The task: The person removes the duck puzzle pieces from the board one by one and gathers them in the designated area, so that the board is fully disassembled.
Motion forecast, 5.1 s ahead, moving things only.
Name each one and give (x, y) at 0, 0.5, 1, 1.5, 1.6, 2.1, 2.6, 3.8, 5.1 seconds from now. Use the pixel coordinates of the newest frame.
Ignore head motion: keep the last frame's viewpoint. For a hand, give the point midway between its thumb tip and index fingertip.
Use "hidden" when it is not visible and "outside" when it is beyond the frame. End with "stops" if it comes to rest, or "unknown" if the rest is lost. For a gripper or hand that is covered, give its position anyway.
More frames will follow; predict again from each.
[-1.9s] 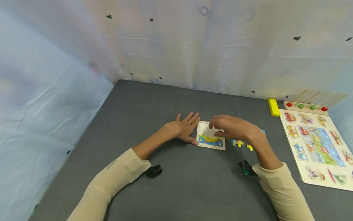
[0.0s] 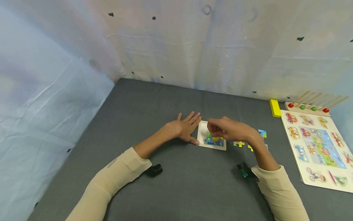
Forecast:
blue and green corner puzzle piece: (210, 139) (239, 154) stops
yellow and blue edge puzzle piece: (211, 142) (211, 142) (211, 142) (211, 142) (211, 142) (211, 141) (211, 142) (252, 157) (252, 158)
right hand: (210, 136) (237, 150) (238, 157) (215, 142) (213, 143) (213, 144) (214, 142) (251, 155) (217, 143)

